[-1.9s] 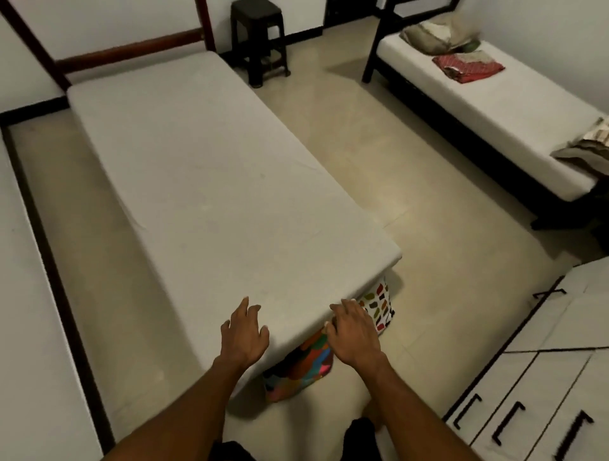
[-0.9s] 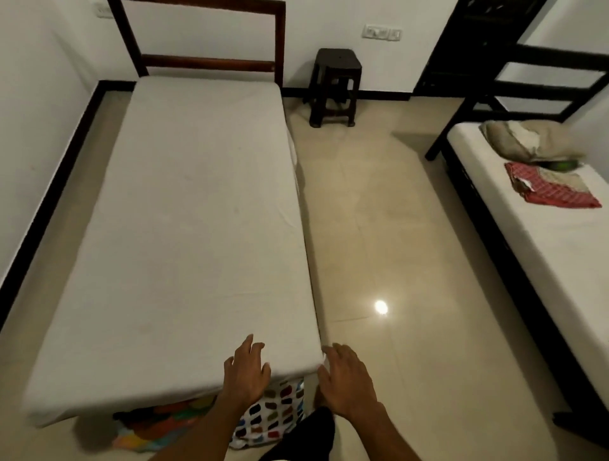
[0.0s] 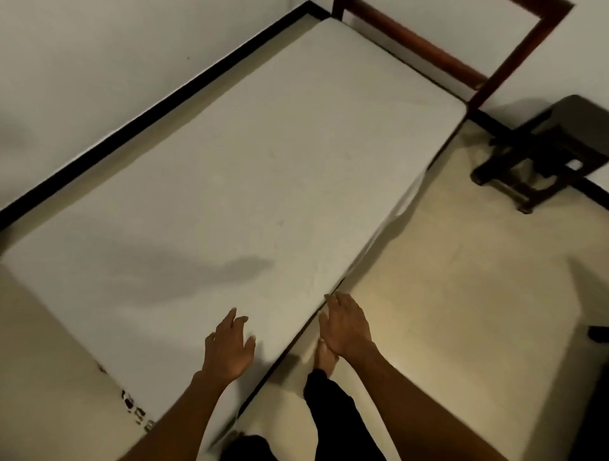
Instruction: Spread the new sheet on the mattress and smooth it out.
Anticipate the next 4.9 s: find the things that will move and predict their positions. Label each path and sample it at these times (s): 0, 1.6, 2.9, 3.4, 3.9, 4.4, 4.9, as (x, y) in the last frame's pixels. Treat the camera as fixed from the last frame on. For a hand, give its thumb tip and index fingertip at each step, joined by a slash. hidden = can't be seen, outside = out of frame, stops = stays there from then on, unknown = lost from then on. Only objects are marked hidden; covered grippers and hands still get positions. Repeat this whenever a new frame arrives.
white bed sheet: (257, 190) (304, 178) hidden hidden (310, 197) (303, 185) (300, 193)
left hand: (254, 335)/(247, 316) (381, 250)/(384, 250) unknown
right hand: (323, 305)/(331, 293) (405, 200)/(399, 200) unknown

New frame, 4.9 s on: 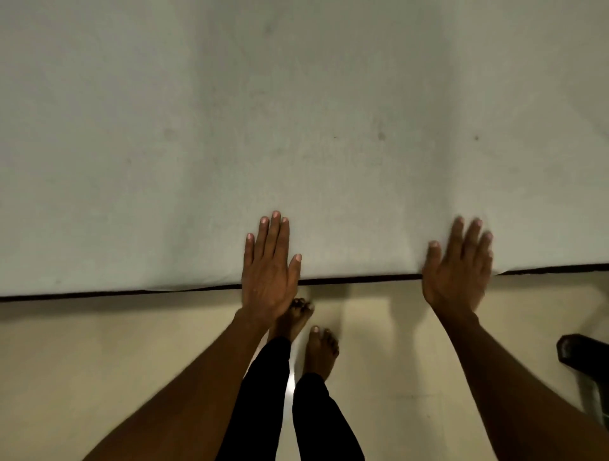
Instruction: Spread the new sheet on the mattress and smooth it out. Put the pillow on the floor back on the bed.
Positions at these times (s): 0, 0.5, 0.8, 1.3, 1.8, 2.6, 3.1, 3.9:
white bed sheet: (285, 133) (311, 96) stops
left hand: (293, 256)/(278, 222) (80, 390)/(54, 317) unknown
right hand: (440, 246)/(467, 226) (224, 337)/(253, 265) unknown

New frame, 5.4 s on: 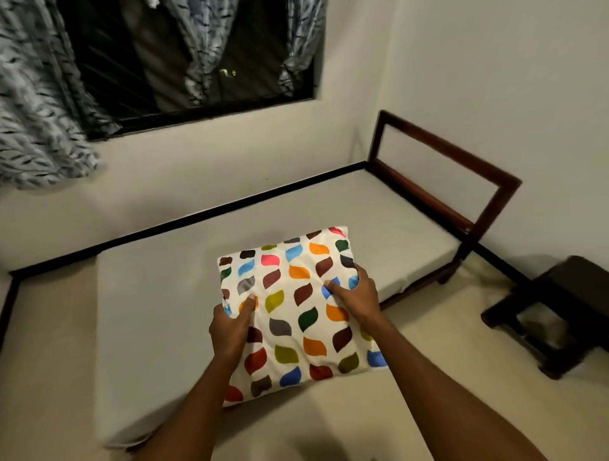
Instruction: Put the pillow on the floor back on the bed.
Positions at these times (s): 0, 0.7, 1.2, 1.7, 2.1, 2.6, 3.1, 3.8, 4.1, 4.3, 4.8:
white pillow with colorful leaf pattern: (295, 312) (437, 245) (448, 211) (428, 210) (420, 216) (420, 214) (409, 217) stops
left hand: (251, 296)/(233, 303) (414, 225)/(393, 234) (431, 197)/(417, 210) (420, 205)/(404, 210) (415, 215)/(399, 217) (423, 213)/(407, 209) (417, 208)/(400, 206) (344, 307)/(322, 312) (271, 373)/(248, 386) (211, 403)/(186, 417) outside
right hand: (326, 280)/(348, 266) (463, 219)/(478, 216) (460, 191)/(469, 186) (434, 194)/(438, 190) (429, 207)/(432, 200) (425, 214)/(420, 206) (420, 200)/(412, 197) (343, 289)/(326, 286) (272, 342)/(256, 338) (217, 360)/(206, 355) (42, 408)/(43, 397)

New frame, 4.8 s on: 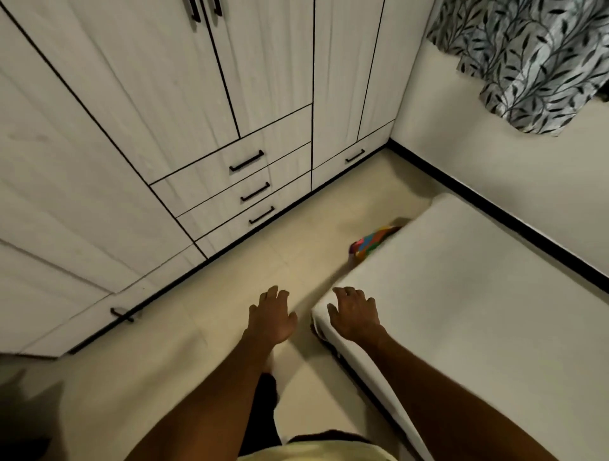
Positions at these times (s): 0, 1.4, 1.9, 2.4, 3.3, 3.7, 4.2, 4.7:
multicolored scallop-pattern pillow: (373, 242) (373, 242) (376, 223) (380, 197) (378, 131) (384, 214) outside outside
left hand: (294, 312)/(286, 293) (349, 217)/(348, 216) (348, 229)/(348, 229) (357, 190)/(354, 188) (359, 118)/(366, 121) (367, 184)/(376, 191) outside outside

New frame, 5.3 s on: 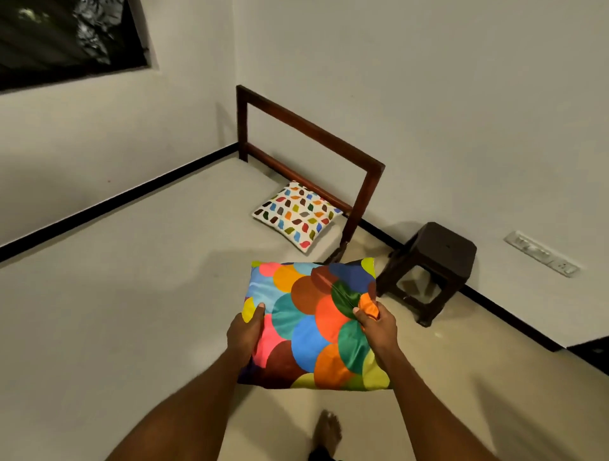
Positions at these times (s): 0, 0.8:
multicolored scallop-pattern pillow: (314, 325) (315, 208)
left hand: (265, 300)/(267, 314) (283, 204)/(282, 207)
right hand: (357, 306)/(360, 304) (336, 195)/(337, 192)

